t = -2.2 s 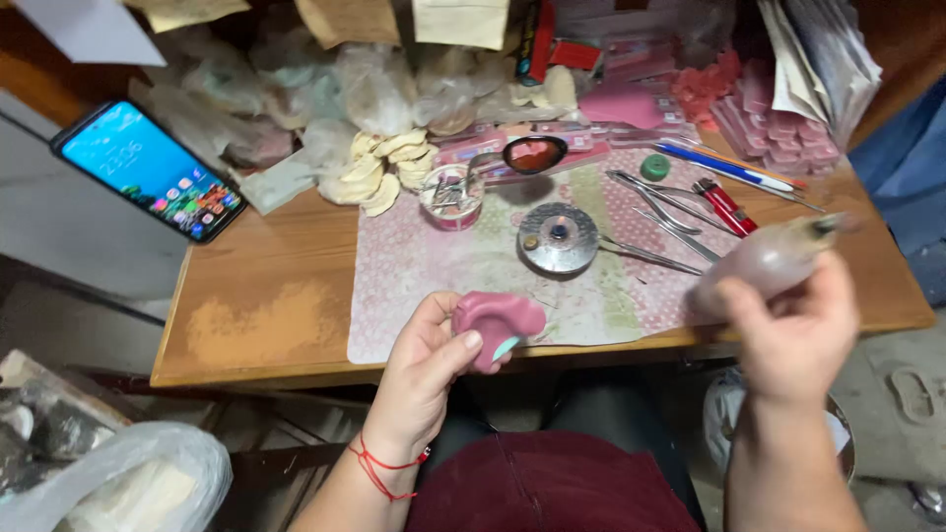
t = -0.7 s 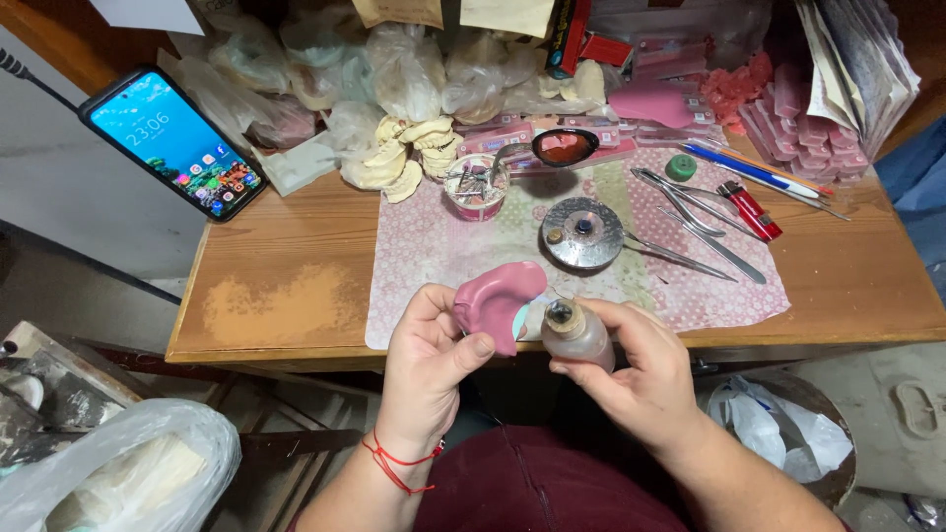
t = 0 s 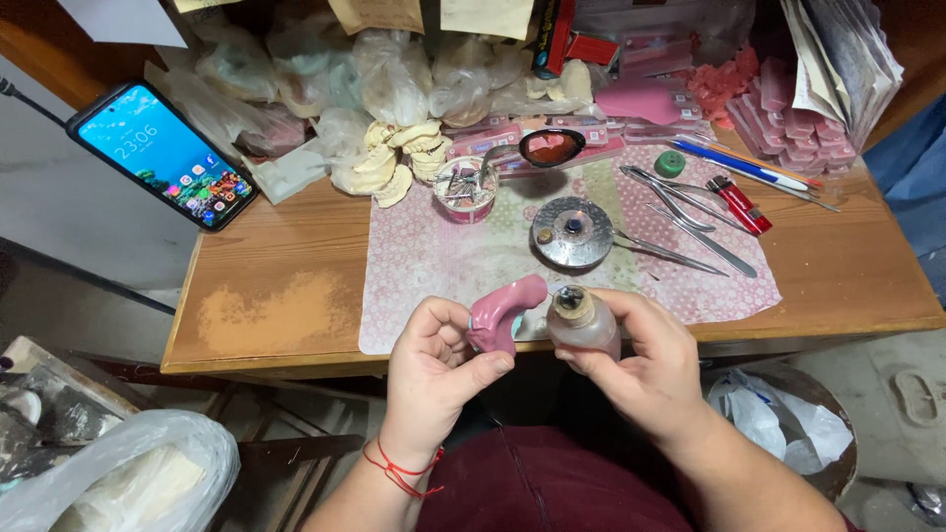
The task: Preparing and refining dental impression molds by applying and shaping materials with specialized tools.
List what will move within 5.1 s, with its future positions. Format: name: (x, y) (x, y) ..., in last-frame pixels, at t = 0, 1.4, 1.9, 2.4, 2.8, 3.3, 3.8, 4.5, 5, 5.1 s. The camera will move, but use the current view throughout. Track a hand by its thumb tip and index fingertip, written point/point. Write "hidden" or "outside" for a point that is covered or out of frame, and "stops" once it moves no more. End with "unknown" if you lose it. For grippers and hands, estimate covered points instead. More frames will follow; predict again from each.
teal dental cast covered in pink wax: (504, 310) (534, 400) (530, 378) (539, 394) (555, 395) (533, 393) (528, 394) (534, 396) (547, 403) (552, 395)
translucent plastic alcohol torch bottle: (582, 325) (853, 228) stops
left hand: (507, 361)/(469, 331) (538, 392)/(541, 306) (499, 381)/(525, 333) (543, 433)/(549, 366) (555, 435)/(560, 381) (548, 437)/(524, 373) (536, 412)/(523, 381) (536, 420)/(530, 397) (531, 430)/(551, 411) (533, 432)/(546, 418)
right hand: (563, 351)/(580, 304) (570, 385)/(561, 355) (555, 391)/(546, 353) (558, 413)/(558, 362) (573, 412)/(559, 366) (561, 409)/(551, 363) (548, 415)/(548, 395) (555, 426)/(560, 412) (582, 443)/(578, 427) (579, 425)/(598, 397)

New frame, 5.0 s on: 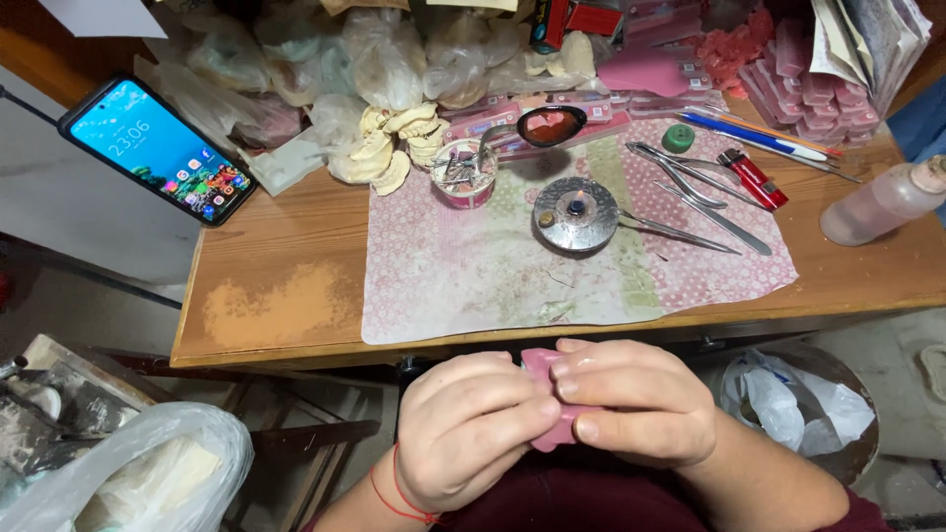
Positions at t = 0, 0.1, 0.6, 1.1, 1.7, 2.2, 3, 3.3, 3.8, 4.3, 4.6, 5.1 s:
teal dental cast covered in pink wax: (548, 399) (554, 391) (554, 357) (538, 365) (545, 356) (554, 342) (532, 323) (515, 310) (503, 309) (493, 305) (484, 301) (476, 321)
translucent plastic alcohol torch bottle: (881, 204) (881, 204) (881, 204) (881, 204) (881, 204) (881, 204) (852, 231) (622, 325) (566, 351) (578, 335) (586, 348) (898, 204)
left hand: (531, 428)/(551, 408) (533, 430)/(546, 416) (524, 414)/(537, 407) (542, 370)/(518, 338) (522, 359)/(524, 325) (561, 345)/(550, 329) (541, 331)/(522, 309) (513, 327)/(504, 295) (505, 325)/(492, 295) (500, 321)/(465, 299) (487, 314)/(457, 287) (476, 329)/(458, 307)
right hand: (586, 439)/(582, 423) (584, 420)/(601, 392) (592, 351)/(586, 270) (575, 369)/(589, 283) (583, 360)/(608, 281) (644, 324)/(689, 260) (817, 237)/(885, 209) (600, 376)/(628, 301) (544, 395)/(568, 313) (561, 371)/(582, 307) (569, 381)/(587, 319) (860, 217)/(922, 189)

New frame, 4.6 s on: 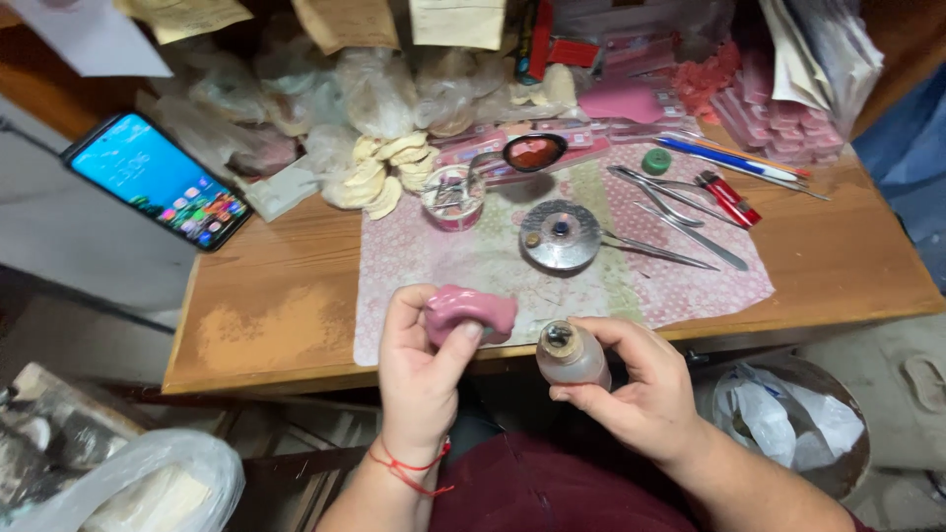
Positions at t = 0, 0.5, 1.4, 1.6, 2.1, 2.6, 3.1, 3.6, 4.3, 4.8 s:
teal dental cast covered in pink wax: (470, 313) (463, 333) (483, 341) (484, 343) (498, 345) (498, 366) (495, 372) (496, 382) (505, 377) (501, 371)
translucent plastic alcohol torch bottle: (571, 358) (860, 215) (845, 217) stops
flat-handled metal scalpel: (701, 236) (701, 236) (668, 223) (692, 234) (722, 318) (619, 382) (617, 387) (609, 388) (611, 417) (619, 411)
left hand: (473, 326)/(444, 301) (463, 340)/(446, 320) (487, 352)/(471, 334) (485, 356)/(469, 333) (501, 357)/(484, 331) (513, 370)/(504, 349) (514, 376)/(507, 352) (510, 386)/(511, 367) (511, 386)/(499, 357) (516, 381)/(493, 356)
right hand: (555, 390)/(571, 329) (826, 228)/(880, 201) (712, 253)/(715, 248) (726, 257)/(697, 242) (730, 311)/(694, 279) (574, 397)/(598, 376) (573, 406)/(593, 384) (567, 404)/(583, 388) (571, 403)/(582, 402) (556, 397)/(577, 396)

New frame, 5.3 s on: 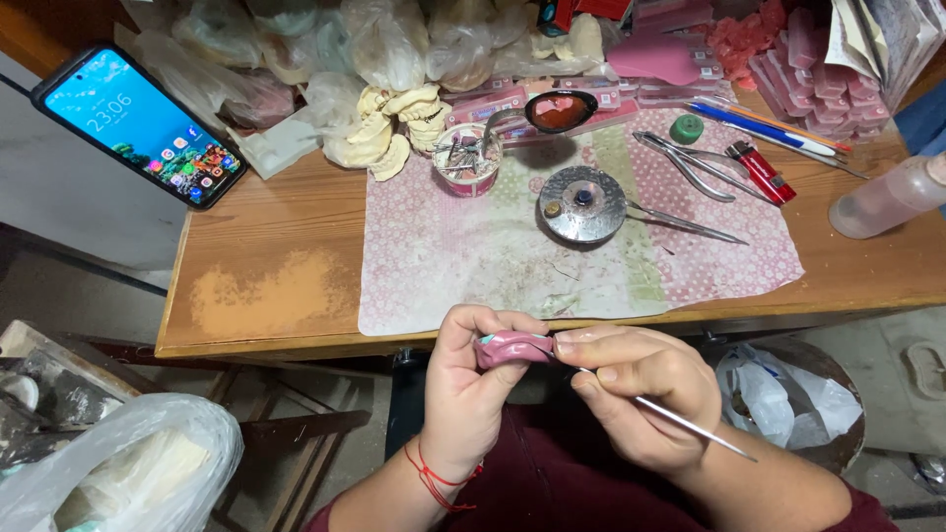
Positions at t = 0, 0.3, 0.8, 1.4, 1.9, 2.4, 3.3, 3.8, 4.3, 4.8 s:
teal dental cast covered in pink wax: (513, 349) (512, 345) (515, 348) (500, 345) (495, 341) (489, 342) (493, 343) (530, 357) (520, 363) (520, 371)
flat-handled metal scalpel: (650, 405) (646, 396) (655, 402) (637, 403) (626, 410) (613, 425) (625, 372) (632, 343) (623, 368) (613, 347)
left hand: (527, 356)/(501, 337) (525, 350)/(496, 335) (526, 357)/(506, 332) (506, 353)/(488, 326) (499, 345)/(485, 321) (496, 347)/(489, 331) (501, 348)/(477, 325) (538, 363)/(523, 345) (529, 367)/(507, 349) (539, 377)/(524, 356)
right hand: (579, 383)/(609, 381) (584, 380)/(594, 375) (590, 394)/(619, 387) (580, 387)/(598, 382) (583, 392)/(600, 392) (579, 412)/(593, 408) (642, 365)/(610, 313) (580, 330)/(625, 340) (557, 395)/(603, 349) (554, 381)/(587, 338)

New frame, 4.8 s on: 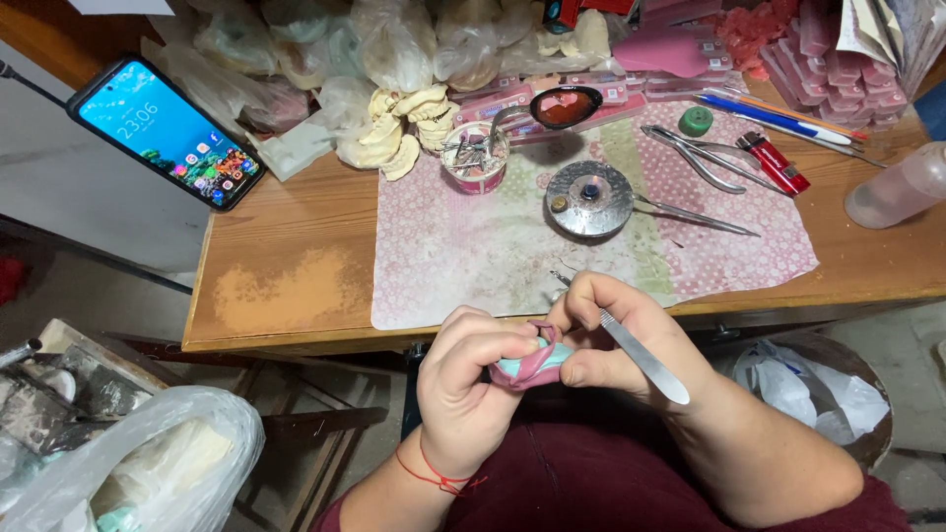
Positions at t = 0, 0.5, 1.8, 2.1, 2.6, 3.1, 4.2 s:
teal dental cast covered in pink wax: (531, 362) (544, 356) (521, 284) (521, 283) (514, 285) (511, 301) (530, 309)
translucent plastic alcohol torch bottle: (900, 188) (900, 188) (655, 295) (579, 312) (578, 309) (732, 250) (885, 179)
flat-handled metal scalpel: (624, 338) (609, 344) (710, 328) (639, 344) (639, 344) (768, 303) (701, 328)
left hand: (548, 368)/(534, 347) (535, 352)/(552, 338) (535, 273)/(531, 255) (529, 269)/(527, 247) (525, 273)/(515, 253) (537, 293)/(512, 281) (546, 309)/(543, 290)
right hand: (564, 372)/(598, 330) (542, 389)/(592, 331) (635, 339)/(702, 322) (569, 356)/(636, 335) (564, 346)/(636, 337) (690, 278)/(766, 289) (627, 319)/(620, 300)

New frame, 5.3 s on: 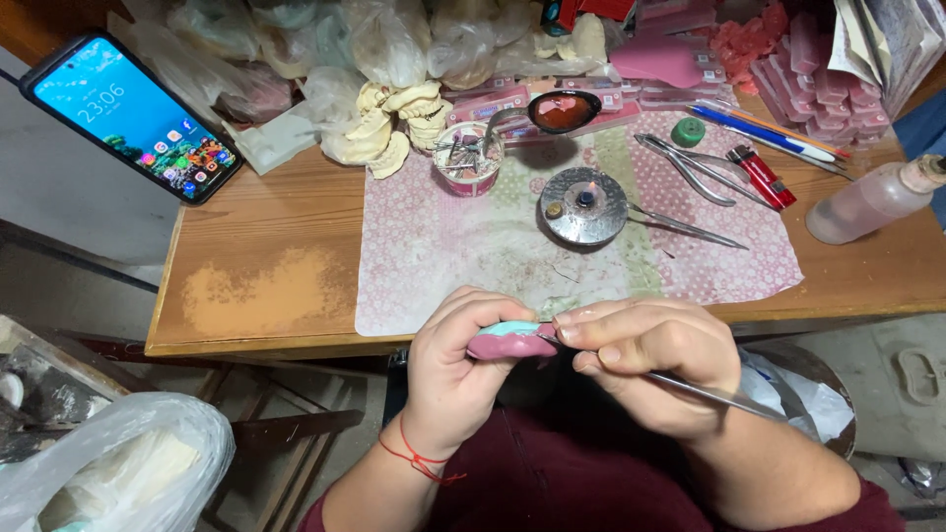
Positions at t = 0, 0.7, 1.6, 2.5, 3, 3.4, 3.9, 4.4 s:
teal dental cast covered in pink wax: (511, 341) (517, 343) (527, 330) (552, 321) (541, 297) (525, 283) (516, 284) (512, 293)
translucent plastic alcohol torch bottle: (872, 201) (872, 201) (872, 201) (857, 201) (606, 344) (586, 342) (577, 336) (662, 288)
flat-handled metal scalpel: (665, 378) (670, 419) (734, 314) (868, 253) (674, 372) (659, 373) (652, 366) (717, 335)
left hand: (534, 339)/(530, 323) (543, 345)/(524, 324) (549, 334)/(527, 317) (558, 322)/(546, 304) (551, 299)/(535, 285) (534, 283)/(527, 265) (536, 282)/(533, 259) (526, 298)/(510, 274)
right hand: (576, 366)/(609, 366) (600, 381)/(618, 385) (664, 265)/(686, 274) (819, 213)/(892, 235) (594, 382)/(665, 375) (583, 378)/(652, 372) (579, 364)/(641, 368) (646, 321)/(707, 333)

